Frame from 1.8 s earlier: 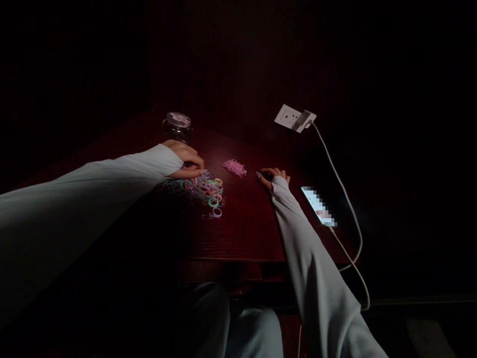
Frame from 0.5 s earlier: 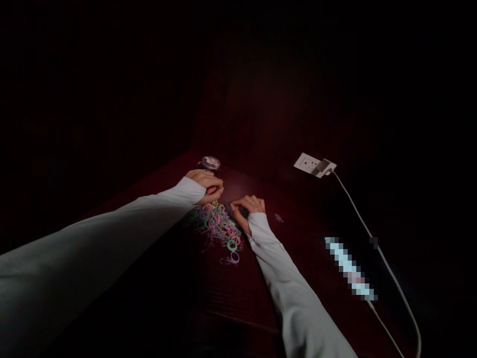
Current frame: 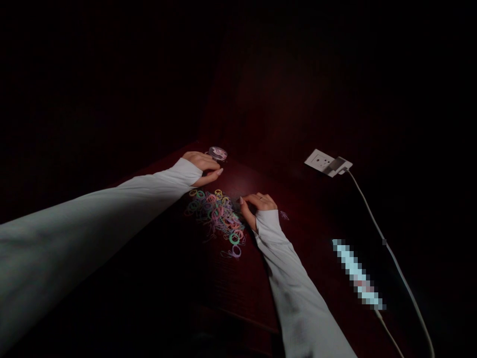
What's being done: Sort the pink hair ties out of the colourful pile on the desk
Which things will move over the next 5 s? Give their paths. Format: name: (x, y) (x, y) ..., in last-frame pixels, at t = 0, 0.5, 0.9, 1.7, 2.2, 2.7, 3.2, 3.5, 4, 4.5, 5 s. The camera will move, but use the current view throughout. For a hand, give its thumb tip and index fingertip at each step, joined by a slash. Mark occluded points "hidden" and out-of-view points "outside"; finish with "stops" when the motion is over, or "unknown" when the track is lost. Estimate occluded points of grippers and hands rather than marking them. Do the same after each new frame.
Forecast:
pile of colourful hair ties: (218, 215) (218, 215) (218, 215) (218, 215) (225, 223) (226, 222) (227, 219) (224, 218) stops
left hand: (219, 170)/(210, 177) (222, 175)/(220, 177) (213, 189)/(226, 177) (201, 252)/(223, 210) (218, 247)/(236, 213) (224, 239)/(233, 207) (230, 231)/(235, 204) (237, 212)/(232, 202) (238, 203)/(230, 197) (233, 190)/(230, 190) (236, 189)/(234, 198)
right hand: (239, 197)/(238, 206) (228, 216)/(225, 208) (254, 205)/(248, 210) (257, 228)/(252, 233) (253, 226)/(250, 229) (246, 226)/(240, 231) (253, 210)/(246, 232) (255, 197)/(255, 222) (239, 199)/(239, 203) (241, 205)/(239, 200) (234, 208)/(234, 206)

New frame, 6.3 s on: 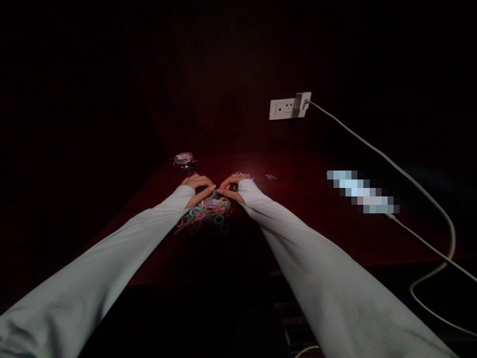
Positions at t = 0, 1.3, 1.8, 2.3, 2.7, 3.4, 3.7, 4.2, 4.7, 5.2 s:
small purple hair tie: (218, 190) (220, 188) (223, 188) (236, 183) (273, 173) (268, 176) (271, 178) (271, 178) hidden hidden
small purple hair tie: hidden hidden hidden hidden hidden hidden hidden hidden (220, 191) (272, 172)
left hand: (213, 185)/(213, 192) (214, 188)/(211, 193) (215, 192)/(213, 192) (216, 194)/(214, 197) (215, 193)/(215, 195) (209, 191)/(212, 195) (202, 177)/(207, 191) (207, 184)/(209, 192) (212, 191)/(217, 190) (214, 192)/(215, 198)
right hand: (216, 191)/(218, 190) (218, 186)/(221, 188) (221, 185)/(224, 189) (235, 180)/(237, 183) (273, 169)/(275, 173) (268, 171)/(269, 175) (220, 185)/(221, 187) (223, 197)/(224, 195) (218, 194)/(218, 195) (273, 167)/(274, 171)

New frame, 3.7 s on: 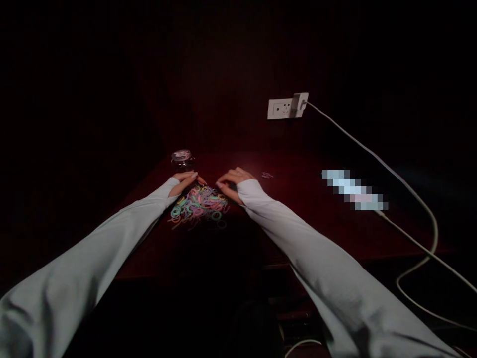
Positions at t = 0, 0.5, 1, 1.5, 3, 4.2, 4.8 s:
small purple hair tie: hidden hidden (218, 187) (269, 170) (266, 176) hidden hidden
small pinkish hair tie: hidden hidden hidden hidden (221, 194) (217, 192) (250, 171)
left hand: (200, 173)/(205, 187) (205, 180)/(207, 189) (211, 187)/(215, 186) (212, 188)/(213, 194) (214, 189)/(216, 190) (213, 181)/(208, 194) (204, 175)/(206, 185)
right hand: (218, 182)/(219, 183) (221, 193)/(222, 192) (216, 190)/(216, 191) (270, 166)/(272, 169) (210, 199)/(224, 196) (208, 196)/(218, 191) (248, 172)/(250, 176)

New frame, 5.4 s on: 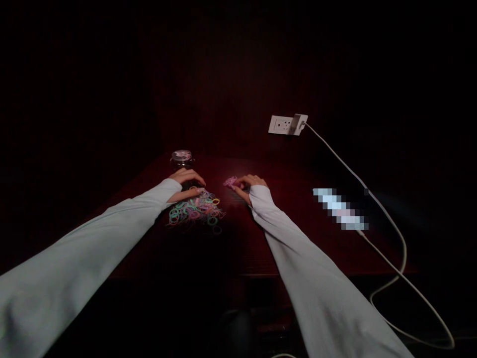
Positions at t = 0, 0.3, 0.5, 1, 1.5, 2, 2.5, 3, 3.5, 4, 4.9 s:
left hand: (202, 189)/(204, 186) (195, 184)/(198, 179) (196, 189)/(201, 182) (196, 216)/(210, 188) (198, 217)/(211, 193) (205, 191)/(209, 193) (208, 189)/(214, 191) (206, 191)/(213, 188) (213, 201)/(215, 196) (209, 194)/(202, 199) (203, 214)/(206, 192)
right hand: (229, 188)/(231, 187) (203, 217)/(204, 204) (202, 213)/(205, 206) (205, 198)/(215, 198) (210, 198)/(215, 196) (202, 207)/(203, 205) (201, 208)/(205, 205) (199, 192)/(206, 194) (206, 185)/(208, 190) (209, 181)/(213, 189) (207, 208)/(207, 193)

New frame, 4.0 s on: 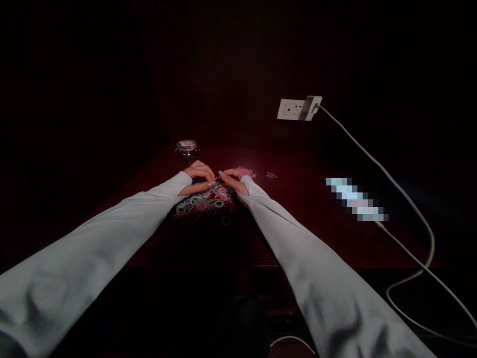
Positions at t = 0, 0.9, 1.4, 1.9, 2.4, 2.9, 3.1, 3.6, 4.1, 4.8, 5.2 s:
left hand: (216, 184)/(209, 189) (210, 204)/(212, 182) (212, 186)/(213, 183) (210, 175)/(209, 177) (209, 175)/(210, 177) (202, 167)/(199, 170) (204, 161)/(212, 173) (195, 159)/(215, 163) (200, 173)/(211, 171) (206, 202)/(217, 179) (210, 201)/(216, 187)
right hand: (215, 170)/(219, 179) (214, 199)/(213, 183) (207, 189)/(216, 190) (209, 178)/(221, 183) (223, 173)/(221, 180) (234, 177)/(232, 179) (232, 176)/(228, 177) (218, 182)/(216, 176) (232, 172)/(225, 173) (216, 198)/(213, 185) (220, 189)/(219, 184)

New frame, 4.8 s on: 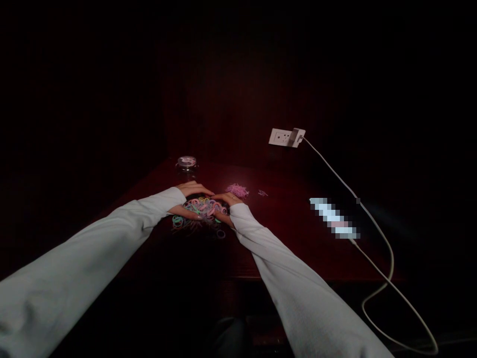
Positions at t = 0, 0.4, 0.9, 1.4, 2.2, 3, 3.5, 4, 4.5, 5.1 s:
small pinkish-purple hair tie: hidden hidden hidden hidden hidden hidden hidden (211, 201) (206, 201) (269, 184)
left hand: (202, 216)/(213, 194) (206, 216)/(211, 202) (207, 197)/(209, 196) (206, 195)/(209, 195) (206, 191)/(207, 194) (206, 192)/(206, 198) (201, 188)/(195, 196) (205, 199)/(197, 204) (211, 193)/(202, 200) (208, 188)/(207, 193)
right hand: (211, 212)/(209, 200) (215, 204)/(215, 199) (219, 198)/(220, 196) (212, 204)/(209, 202) (203, 211)/(201, 207) (205, 209)/(204, 208) (211, 201)/(209, 200) (214, 200)/(210, 200) (208, 200)/(208, 200) (266, 184)/(264, 186)

